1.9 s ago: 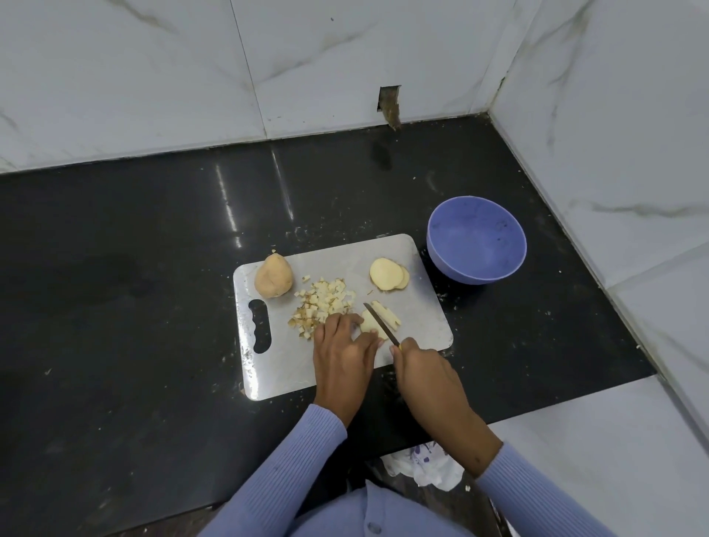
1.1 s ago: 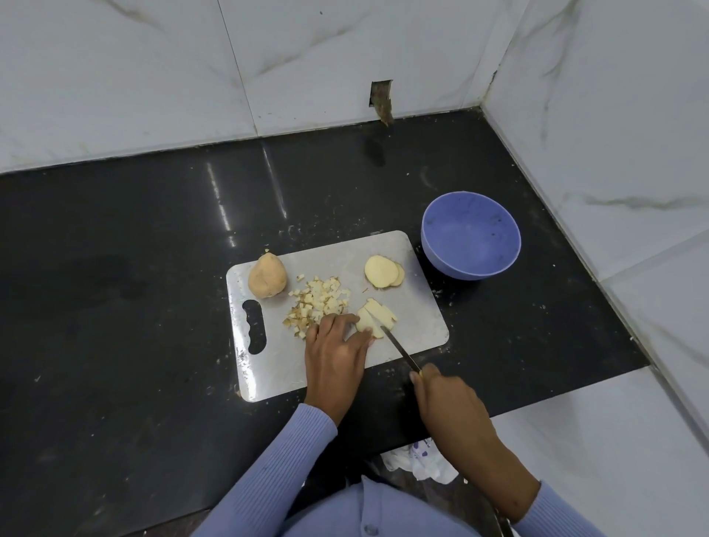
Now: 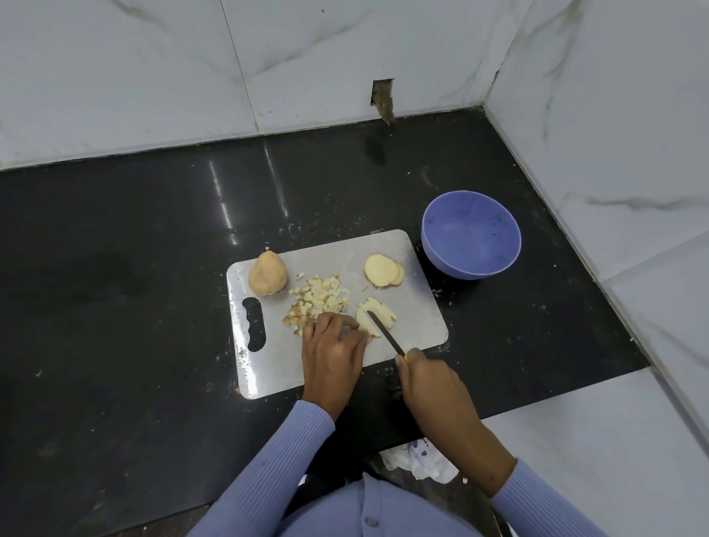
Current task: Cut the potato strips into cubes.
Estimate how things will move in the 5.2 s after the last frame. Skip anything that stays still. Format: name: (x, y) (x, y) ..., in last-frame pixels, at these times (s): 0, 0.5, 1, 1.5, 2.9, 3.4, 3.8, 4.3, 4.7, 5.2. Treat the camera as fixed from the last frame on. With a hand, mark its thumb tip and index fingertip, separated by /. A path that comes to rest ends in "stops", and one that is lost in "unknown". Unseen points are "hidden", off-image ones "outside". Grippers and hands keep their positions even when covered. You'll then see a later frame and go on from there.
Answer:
knife with yellow handle: (391, 340) (396, 356) (391, 349) (385, 345) (405, 363) (445, 337) (444, 330) (401, 294) (388, 289) (412, 292)
left hand: (364, 333)/(362, 335) (366, 335)/(364, 334) (364, 334)/(362, 336) (363, 336)/(362, 332) (363, 337)/(359, 333) (361, 325)/(394, 296) (374, 328)/(386, 307) (355, 333)/(346, 305) (355, 334)/(356, 311) (370, 328)/(367, 309)
right hand: (398, 349)/(406, 361) (403, 370)/(410, 375) (397, 356)/(406, 370) (392, 357)/(400, 362) (411, 373)/(420, 377) (447, 347)/(455, 372) (445, 340)/(454, 367) (383, 340)/(399, 326) (384, 325)/(389, 314) (398, 316)/(412, 325)

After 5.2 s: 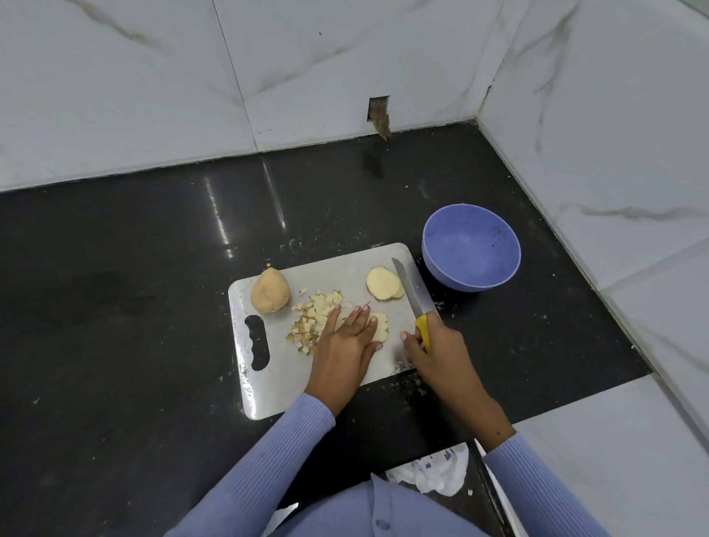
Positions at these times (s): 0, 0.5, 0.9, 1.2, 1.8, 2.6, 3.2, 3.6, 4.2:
knife with yellow handle: (415, 306) (397, 337) (410, 371) (402, 344) (411, 373) (399, 365) (379, 334) (400, 373) (379, 339)
left hand: (374, 343)/(370, 323) (372, 340)/(371, 327) (373, 338)/(373, 328) (375, 340)/(374, 333) (376, 338)/(374, 335) (372, 340)/(372, 343) (370, 340)/(369, 345) (369, 338)/(368, 345) (361, 338)/(360, 337)
right hand: (402, 330)/(417, 339) (398, 343)/(404, 354) (412, 386)/(418, 395) (403, 353)/(409, 369) (415, 387)/(420, 399) (402, 380)/(409, 387) (378, 339)/(388, 353) (403, 386)/(408, 396) (380, 345)/(389, 356)

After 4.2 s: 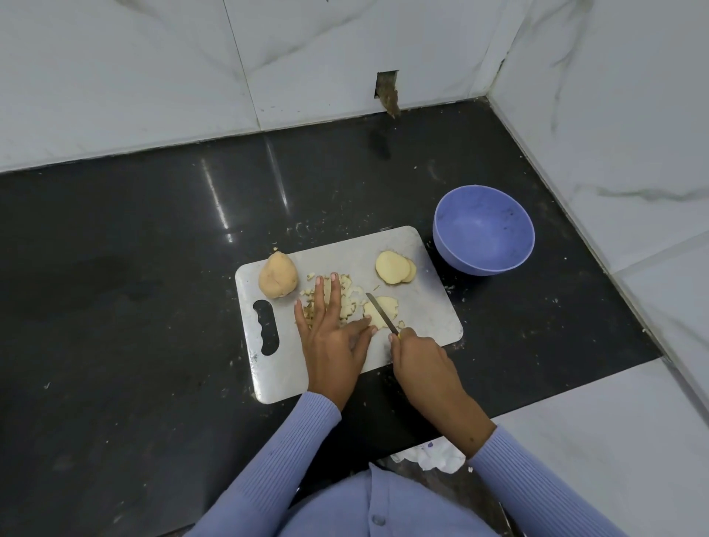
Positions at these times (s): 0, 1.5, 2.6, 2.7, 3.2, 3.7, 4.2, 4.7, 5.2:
knife with yellow handle: (390, 323) (408, 357) (402, 351) (406, 354) (393, 295) (373, 281) (418, 272) (400, 255) (434, 260)
bunch of potato strips: (381, 312) (382, 312) (382, 311) (382, 311) (378, 311) (365, 305) (360, 301) (360, 301) hidden
left hand: (371, 322)/(370, 321) (369, 321)/(368, 325) (365, 318)/(366, 324) (364, 318)/(365, 324) (343, 322)/(348, 313) (335, 318)/(340, 307) (339, 309)/(345, 295) (345, 292)/(352, 278) (398, 287)/(398, 244)
right hand: (392, 329)/(399, 341) (409, 369)/(417, 379) (407, 361)/(415, 363) (411, 364)/(421, 370) (376, 337)/(396, 327) (363, 321)/(377, 293) (406, 313)/(412, 303) (387, 284)/(392, 277) (423, 285)/(431, 291)

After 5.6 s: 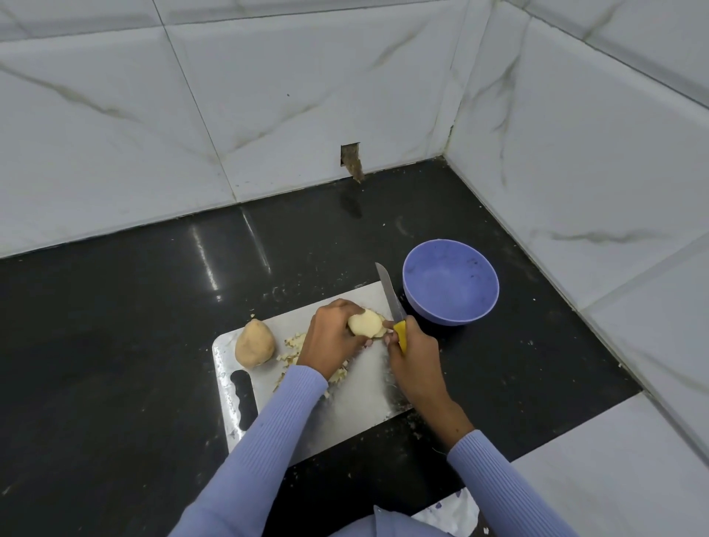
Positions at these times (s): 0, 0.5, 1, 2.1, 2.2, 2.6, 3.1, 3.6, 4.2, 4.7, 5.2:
knife with yellow handle: (395, 308) (399, 312) (411, 344) (402, 382) (401, 382) (425, 410) (395, 379) (399, 381) (419, 412) (421, 409) (393, 384)
large potato slice: (366, 323) (357, 332) (378, 377) stops
left hand: (368, 342)/(361, 312) (361, 347)/(357, 320) (376, 403)/(379, 383) (382, 393)/(377, 386) (382, 394)/(377, 387) (381, 392)/(379, 387) (384, 394)/(379, 396) (385, 390)/(380, 399) (385, 392)/(379, 394) stops
right hand: (389, 332)/(393, 336) (395, 337)/(399, 339) (397, 373)/(407, 373) (407, 396)/(416, 402) (405, 397)/(414, 402) (430, 428)/(440, 437) (400, 388)/(411, 399) (401, 392)/(413, 403) (424, 429)/(434, 436) (429, 424)/(441, 441) (396, 393)/(406, 406)

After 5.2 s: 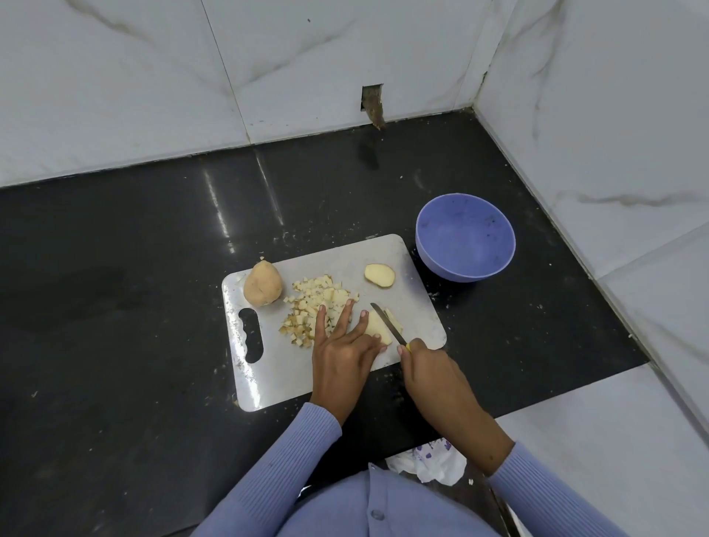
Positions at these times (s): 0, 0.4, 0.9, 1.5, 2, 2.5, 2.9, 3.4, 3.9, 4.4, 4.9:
knife with yellow handle: (397, 333) (405, 358) (414, 362) (389, 335) (416, 366) (388, 336) (405, 370) (411, 364) (400, 341) (398, 358) (410, 366)
left hand: (383, 341)/(378, 344) (385, 340)/(379, 347) (380, 340)/(376, 345) (374, 341)/(369, 348) (373, 343)/(369, 347) (375, 339)/(369, 347) (375, 339)/(369, 346) (368, 344)/(368, 346) stops
right hand: (398, 341)/(407, 355) (410, 371)/(416, 384) (421, 377)/(427, 395) (391, 347)/(400, 360) (421, 383)/(426, 401) (390, 344)/(397, 360) (409, 383)/(417, 400) (415, 374)/(423, 398) (402, 350)/(412, 375) (401, 367)/(409, 377) (413, 377)/(423, 401)

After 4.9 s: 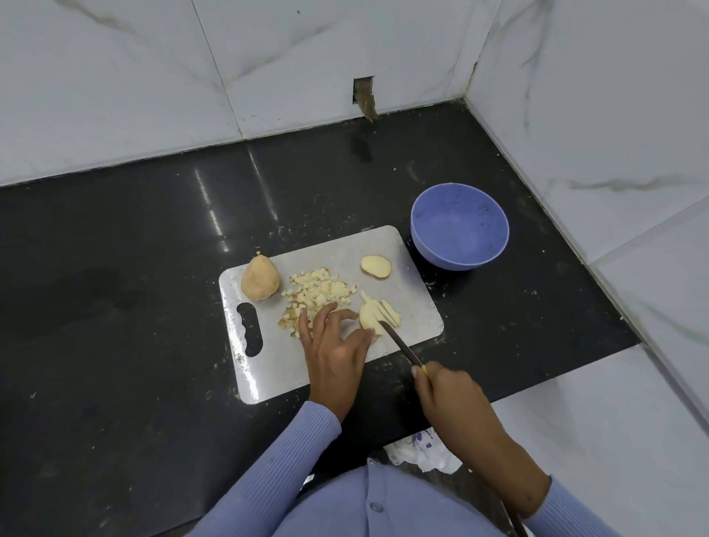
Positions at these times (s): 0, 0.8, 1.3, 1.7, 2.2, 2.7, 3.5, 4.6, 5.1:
knife with yellow handle: (409, 353) (404, 359) (398, 339) (397, 334) (385, 333) (383, 335) (384, 336) (393, 340) (413, 352)
right hand: (412, 363)/(423, 386) (408, 371)/(417, 379) (401, 347)/(413, 368) (399, 344)/(411, 367) (388, 340)/(398, 359) (389, 344)/(399, 352) (393, 349)/(401, 350) (402, 350)/(410, 351) (420, 362)/(431, 364)

